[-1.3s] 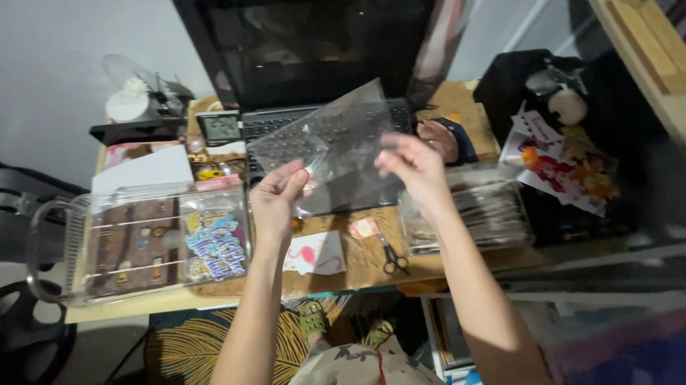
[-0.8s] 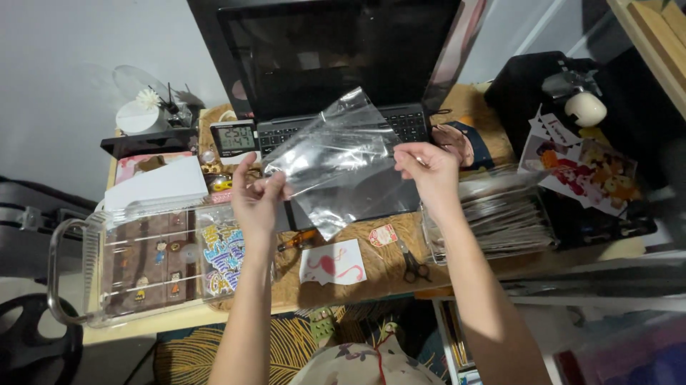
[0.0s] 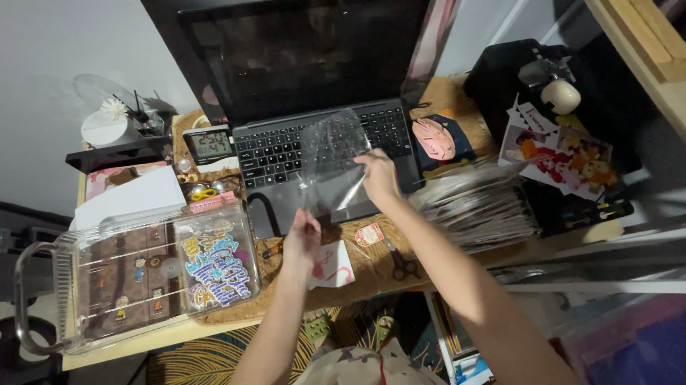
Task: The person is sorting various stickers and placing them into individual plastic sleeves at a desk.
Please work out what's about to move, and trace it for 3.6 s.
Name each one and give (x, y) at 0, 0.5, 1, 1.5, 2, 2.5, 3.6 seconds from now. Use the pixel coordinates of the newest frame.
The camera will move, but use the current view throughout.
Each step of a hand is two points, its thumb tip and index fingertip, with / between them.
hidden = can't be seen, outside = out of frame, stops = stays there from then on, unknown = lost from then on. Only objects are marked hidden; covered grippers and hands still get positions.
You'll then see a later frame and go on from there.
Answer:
clear plastic sleeve: (333, 166) (316, 186) (344, 170) (326, 168) (311, 152) (312, 150) (329, 167)
left hand: (298, 215)/(303, 212) (295, 232)/(314, 219) (362, 209)/(350, 187) (346, 190)/(319, 159) (325, 202)/(310, 171) (321, 205)/(301, 166) (323, 214)/(281, 215)
right hand: (370, 172)/(357, 159) (483, 179)/(474, 151) (527, 217)/(521, 206) (483, 222)/(470, 205) (340, 208)/(346, 183) (357, 183)/(373, 156) (435, 246)/(429, 244)

